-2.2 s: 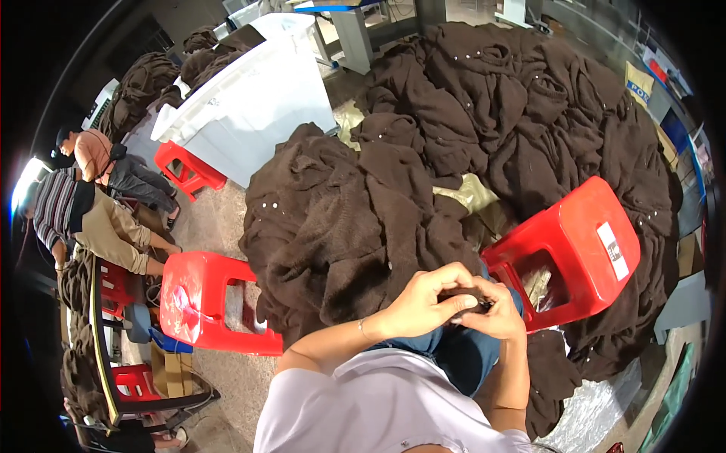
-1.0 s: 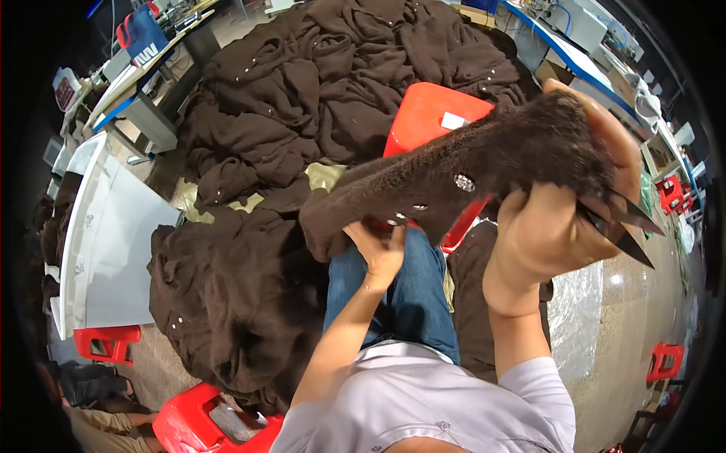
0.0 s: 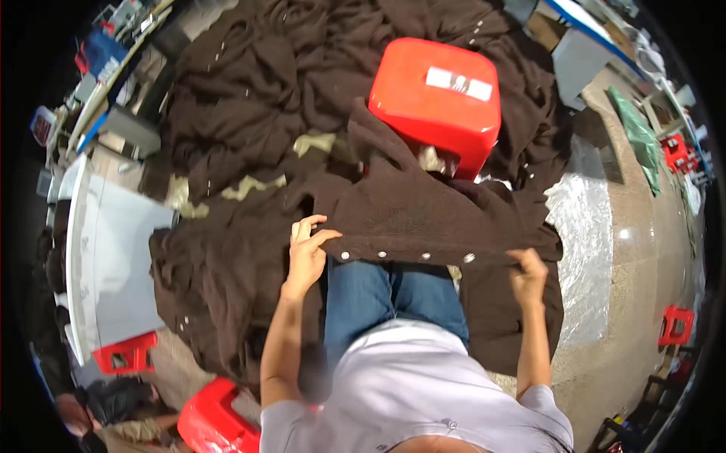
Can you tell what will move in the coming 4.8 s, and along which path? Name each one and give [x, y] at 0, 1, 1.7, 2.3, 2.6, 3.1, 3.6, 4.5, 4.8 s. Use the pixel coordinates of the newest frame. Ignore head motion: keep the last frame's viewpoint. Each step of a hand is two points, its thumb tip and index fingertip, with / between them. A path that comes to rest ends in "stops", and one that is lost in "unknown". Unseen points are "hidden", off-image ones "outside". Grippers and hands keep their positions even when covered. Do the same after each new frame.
black thread snips: [525, 185] [437, 293] [357, 290] [338, 277] [338, 278] [413, 264] [405, 270] [374, 273] [376, 270]
brown knit cardigan with buttons: [414, 215] [381, 240] [382, 247] [381, 244] [383, 243] [385, 241] stops
left hand: [316, 247]/[336, 233] [340, 274]/[329, 257] [323, 276]/[325, 275] [324, 277]/[326, 276] [325, 278]/[326, 276] [336, 282]/[336, 280] [366, 286]/[358, 275] [340, 277]/[339, 276] [338, 275]/[336, 276]
right hand: [517, 269]/[512, 254] [435, 289]/[428, 285] [355, 274]/[352, 298] [340, 271]/[344, 292] [341, 273]/[345, 293] [402, 262]/[401, 274] [393, 274]/[388, 270] [366, 279]/[365, 267] [367, 273]/[368, 267]

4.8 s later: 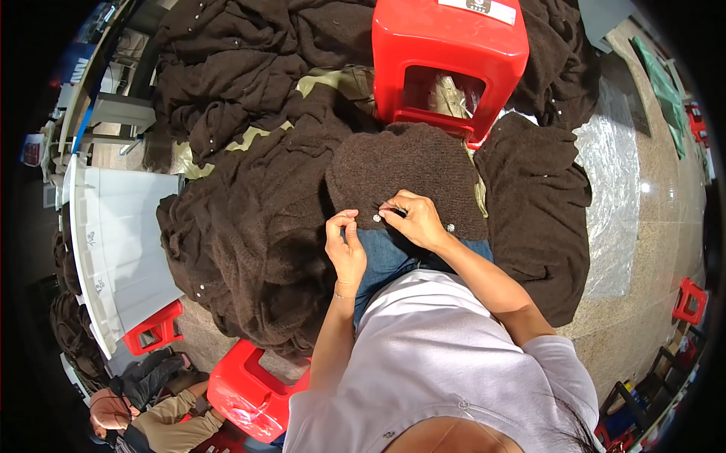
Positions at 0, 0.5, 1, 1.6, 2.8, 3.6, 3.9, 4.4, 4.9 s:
black thread snips: [396, 211] [400, 205] [397, 211] [381, 234] [451, 216] [438, 229] [435, 222] [439, 220] [441, 227]
left hand: [352, 220]/[351, 221] [361, 222]/[357, 212] [367, 226]/[365, 224] [366, 231]/[366, 230] [403, 231]/[400, 227] [399, 225]/[403, 235] [405, 232]/[405, 237] [412, 233]/[413, 223] [406, 228]/[408, 225]
right hand: [385, 215]/[386, 208] [391, 212]/[388, 207] [385, 217]/[386, 213] [383, 228]/[388, 254] [438, 219]/[435, 217] [422, 236]/[420, 217] [419, 231]/[420, 229] [422, 227]/[420, 229] [440, 215]/[430, 234]

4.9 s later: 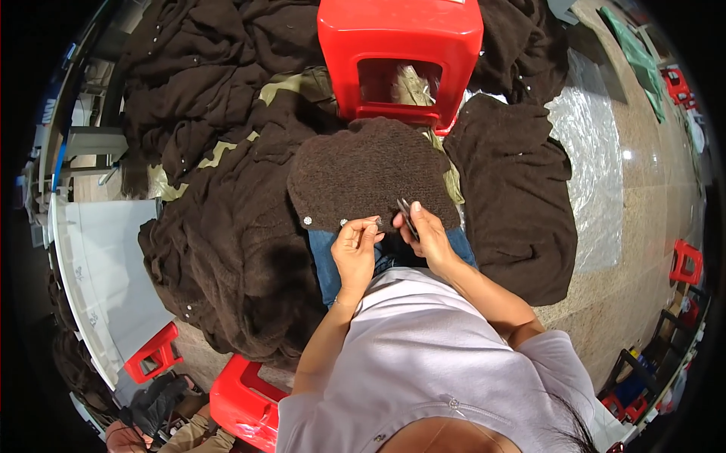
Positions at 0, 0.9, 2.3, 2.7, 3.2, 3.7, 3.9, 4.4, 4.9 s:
black thread snips: [408, 220] [421, 219] [420, 229] [414, 224] [432, 224] [332, 185] [508, 148] hidden hidden
brown knit cardigan with buttons: [371, 172] [375, 172] [390, 190] [392, 190] [355, 193] [355, 153] [377, 139] [606, 182] [649, 193]
left hand: [374, 226]/[375, 222] [371, 225]/[371, 221] [402, 219]/[404, 217] [405, 223]/[405, 220] [301, 208]/[296, 197] [300, 160]/[304, 149] [294, 155]/[299, 139] [445, 77]/[462, 69] [626, 45]/[638, 55]
right hand: [405, 208]/[398, 229] [426, 207]/[413, 231] [430, 221]/[422, 246] [420, 219]/[417, 245] [414, 230]/[417, 235] [345, 182]/[334, 174] [489, 144]/[484, 124] unknown

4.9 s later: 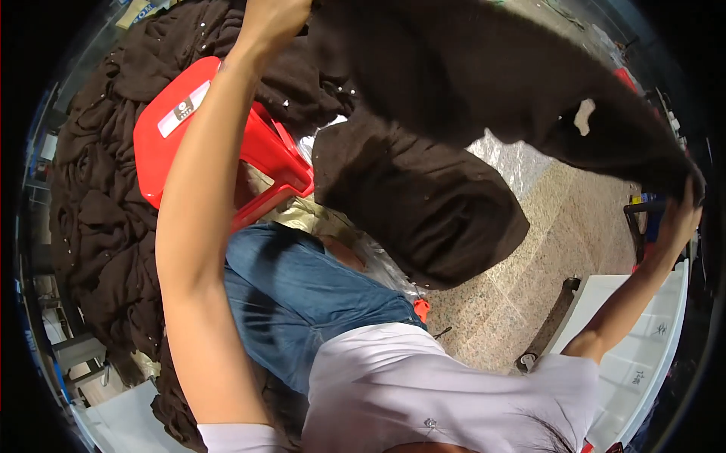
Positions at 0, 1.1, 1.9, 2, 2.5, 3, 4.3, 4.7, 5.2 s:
black thread snips: hidden [402, 214] [284, 274] [287, 283] [290, 298] hidden [346, 226] [321, 271] [311, 298]
brown knit cardigan with buttons: [488, 79] [343, 228] stops
brown knit cardigan with buttons: hidden [212, 386] [218, 411] [219, 407] [212, 375] [174, 353] [229, 303] [224, 313] [222, 311]
left hand: outside [241, 294]/[225, 286] [266, 379]/[266, 380] [263, 379]/[268, 382] [190, 366]/[200, 374] [220, 370]/[212, 361] [241, 338]/[236, 335] [244, 343]/[234, 340] [246, 336]/[231, 333]
right hand: [676, 193]/[685, 171] [396, 220]/[398, 229] [273, 277]/[276, 283] [274, 288]/[279, 293] [284, 300]/[286, 304] [236, 249]/[221, 231] [340, 227]/[332, 220] [309, 272]/[304, 270] [303, 301]/[295, 300]

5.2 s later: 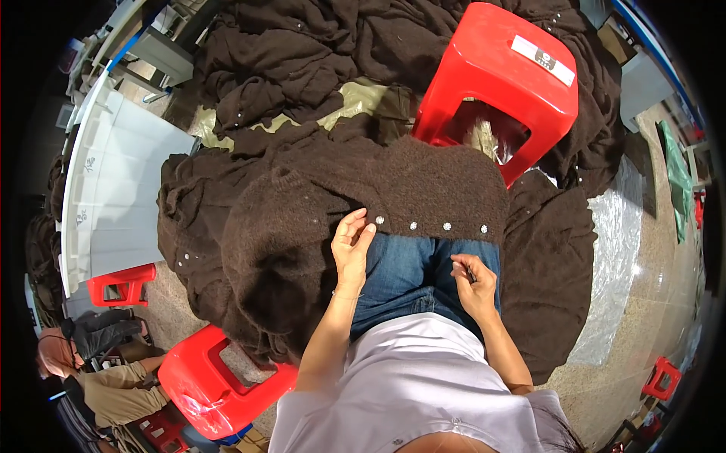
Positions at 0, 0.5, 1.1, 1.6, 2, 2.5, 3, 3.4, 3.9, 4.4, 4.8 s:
black thread snips: [467, 273] [465, 271] [464, 272] [462, 267] [461, 268] [462, 268] [407, 244] [408, 241] [458, 267] [457, 260] [445, 246]
brown knit cardigan with buttons: [397, 190] [396, 190] [395, 191] [402, 188] [407, 189] [411, 189] stops
left hand: [377, 228]/[365, 209] [382, 231]/[371, 212] [364, 224]/[364, 223] [383, 231]/[381, 225] [410, 238]/[405, 220] [398, 232]/[396, 232] [395, 237]/[395, 237] [396, 238]/[396, 238] [399, 234]/[394, 233] [436, 237]/[437, 234] [435, 241]/[433, 239]
right hand: [458, 266]/[456, 259] [456, 265]/[453, 259] [456, 266]/[453, 258] [453, 263]/[452, 256] [453, 263]/[451, 257] [452, 261]/[449, 257] [416, 240]/[406, 266] [415, 237]/[407, 263] [466, 257]/[447, 277] [466, 251]/[447, 271] [456, 239]/[440, 261]

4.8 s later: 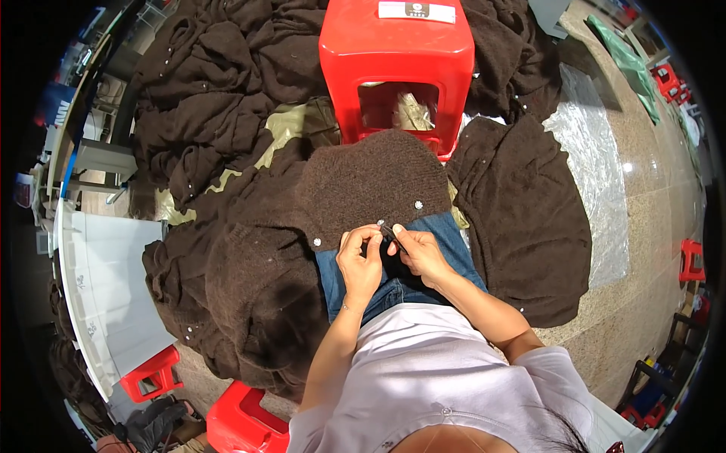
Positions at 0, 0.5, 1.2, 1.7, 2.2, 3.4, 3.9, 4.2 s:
black thread snips: [391, 236] [389, 234] [434, 241] [418, 221] [428, 223] [690, 203] hidden hidden
brown knit cardigan with buttons: [338, 195] [338, 195] [338, 197] [340, 194] [335, 198] [435, 149] [583, 154] hidden
left hand: [379, 236]/[376, 234] [378, 237]/[376, 236] [417, 217]/[408, 214] [408, 217]/[407, 216] [416, 235]/[415, 233] [302, 220]/[290, 210] [499, 42]/[489, 22] unknown
right hand: [398, 225]/[393, 252] [396, 225]/[393, 253] [443, 227]/[427, 251] [428, 213]/[421, 242] [435, 211]/[429, 238] [678, 175]/[681, 173] unknown

